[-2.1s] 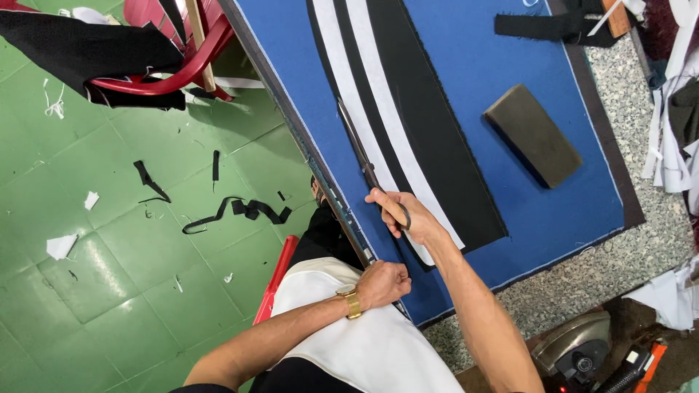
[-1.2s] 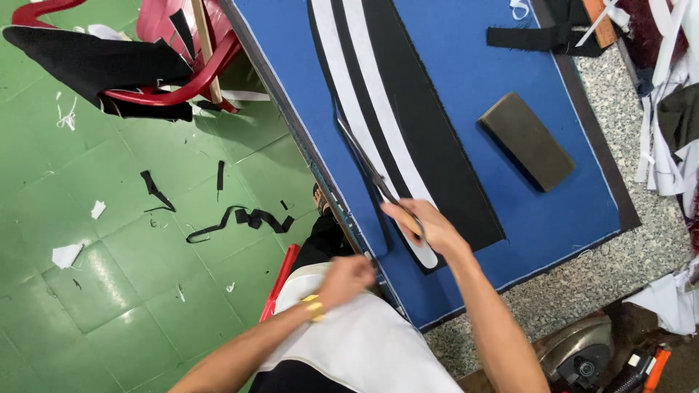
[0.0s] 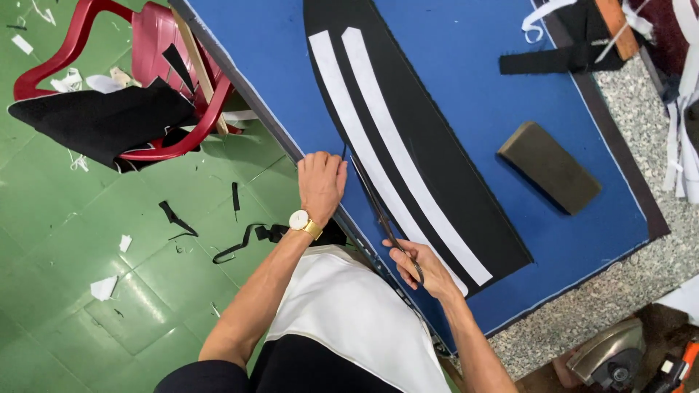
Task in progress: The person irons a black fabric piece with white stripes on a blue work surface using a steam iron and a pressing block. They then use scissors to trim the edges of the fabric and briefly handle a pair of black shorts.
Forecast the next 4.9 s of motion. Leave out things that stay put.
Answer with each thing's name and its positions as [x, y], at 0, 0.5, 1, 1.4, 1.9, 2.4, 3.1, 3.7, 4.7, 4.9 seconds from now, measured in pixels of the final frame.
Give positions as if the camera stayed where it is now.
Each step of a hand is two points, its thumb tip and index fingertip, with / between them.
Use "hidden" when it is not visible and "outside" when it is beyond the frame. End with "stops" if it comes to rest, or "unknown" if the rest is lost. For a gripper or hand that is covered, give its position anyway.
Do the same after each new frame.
large metal tailor's scissors: [383, 219] [377, 200] [376, 199] [370, 190] [369, 181] [365, 175] [355, 156] [345, 136] [338, 125] [350, 139]
thin black fabric trimming: [344, 152] [344, 150] [345, 150] [345, 150] [341, 145] [338, 143] [336, 140] [336, 140] [325, 127] [326, 129]
left hand: [344, 163]/[338, 164] [344, 162]/[339, 166] [345, 162]/[340, 166] [345, 163]/[341, 166] [344, 163]/[341, 167] [344, 164]/[341, 167] [344, 164]/[341, 167] [342, 166]/[339, 169] [338, 169]/[333, 171] [332, 170]/[330, 173]
right hand: [390, 251]/[384, 246] [386, 226]/[377, 227] [383, 227]/[377, 228] [377, 217]/[371, 218] [374, 206]/[371, 210] [368, 200]/[366, 206] [360, 178]/[357, 191] [352, 152]/[348, 176] [343, 143]/[339, 160] [353, 165]/[351, 174]

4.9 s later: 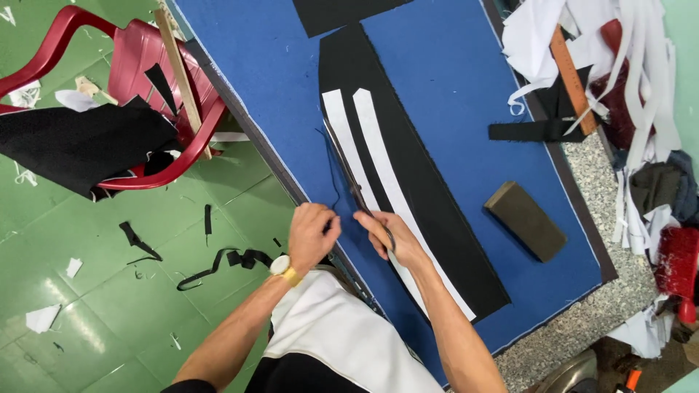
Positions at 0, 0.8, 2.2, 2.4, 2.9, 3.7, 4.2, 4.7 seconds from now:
large metal tailor's scissors: [356, 190] [553, 272] hidden hidden hidden hidden [545, 306] [545, 306]
thin black fabric trimming: [332, 178] [219, 240] hidden hidden hidden hidden hidden hidden
black shorts with white lining: [83, 145] [83, 145] [67, 134] [20, 121] outside [39, 189] [296, 256] [295, 338]
left hand: [336, 218]/[334, 220] [238, 284]/[238, 276] outside outside outside outside [174, 297]/[190, 215] [315, 371]/[313, 365]
right hand: [360, 217]/[355, 222] [532, 287]/[548, 296] [48, 191]/[48, 156] [69, 185]/[90, 166] outside [61, 133]/[76, 131] [305, 269]/[305, 251] [354, 347]/[354, 305]

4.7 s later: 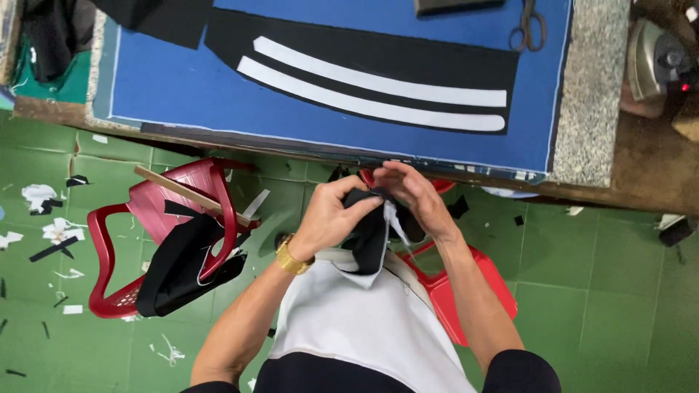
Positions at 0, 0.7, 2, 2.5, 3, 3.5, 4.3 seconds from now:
black shorts with white lining: [374, 227] [404, 181] [461, 169] [371, 150] [370, 149] [376, 152] [375, 151]
left hand: [379, 201]/[373, 199] [402, 150]/[391, 162] [327, 173]/[324, 181] [257, 112]/[257, 119] [266, 102]/[261, 110] [279, 111]/[273, 119] [282, 109]/[274, 119]
right hand: [408, 181]/[386, 163] [425, 179]/[416, 167] [602, 179]/[585, 186] [476, 154]/[480, 156] [472, 155]/[478, 158] [479, 158]/[486, 162] [480, 157]/[488, 162]

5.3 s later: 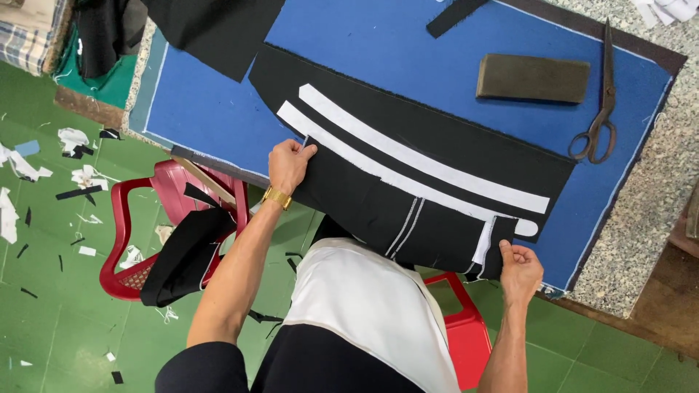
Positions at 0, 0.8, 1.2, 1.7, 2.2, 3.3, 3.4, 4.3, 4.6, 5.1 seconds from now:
large metal tailor's scissors: [604, 107] [604, 107] [604, 107] [604, 107] [604, 107] [604, 107] [620, 103] [646, 235] [637, 253] [616, 239]
black shorts with white lining: [399, 218] [397, 213] [400, 217] [347, 249] [194, 327] [266, 239] stops
left hand: [314, 150]/[305, 157] [315, 148]/[305, 156] [318, 147]/[306, 155] [357, 288]/[340, 244] [152, 342]/[143, 372] [419, 212]/[401, 196] [422, 212]/[400, 196] [475, 210]/[458, 198] [485, 215]/[471, 202] [487, 214]/[472, 202]
right hand: [501, 245]/[507, 251] [502, 243]/[508, 249] [505, 245]/[510, 251] [384, 254]/[393, 250] [293, 283]/[294, 282] [583, 156]/[586, 147] [572, 143]/[584, 132] [663, 272]/[635, 253] [660, 290]/[642, 264] [643, 270]/[623, 247]

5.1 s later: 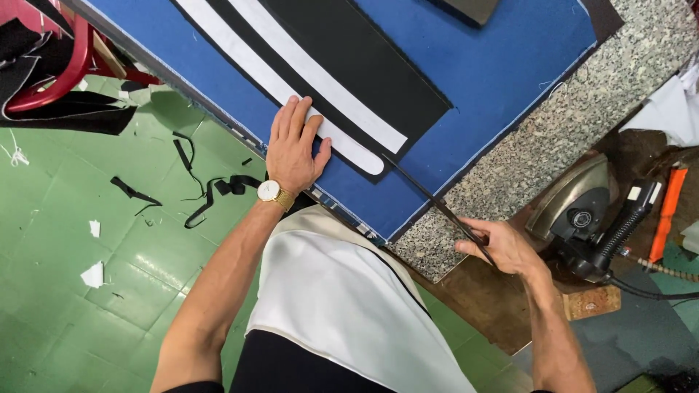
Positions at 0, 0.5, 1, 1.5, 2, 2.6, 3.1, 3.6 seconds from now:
large metal tailor's scissors: [440, 205] [440, 200] [439, 199] [438, 196] [428, 188] [427, 188] [410, 177] [407, 174]
right hand: [456, 246]/[457, 220] [456, 238]/[456, 215] [455, 236]/[454, 213] [451, 231]/[454, 213] [440, 224]/[442, 204] [436, 219]/[441, 200] [417, 210]/[422, 191] [416, 208]/[417, 190]

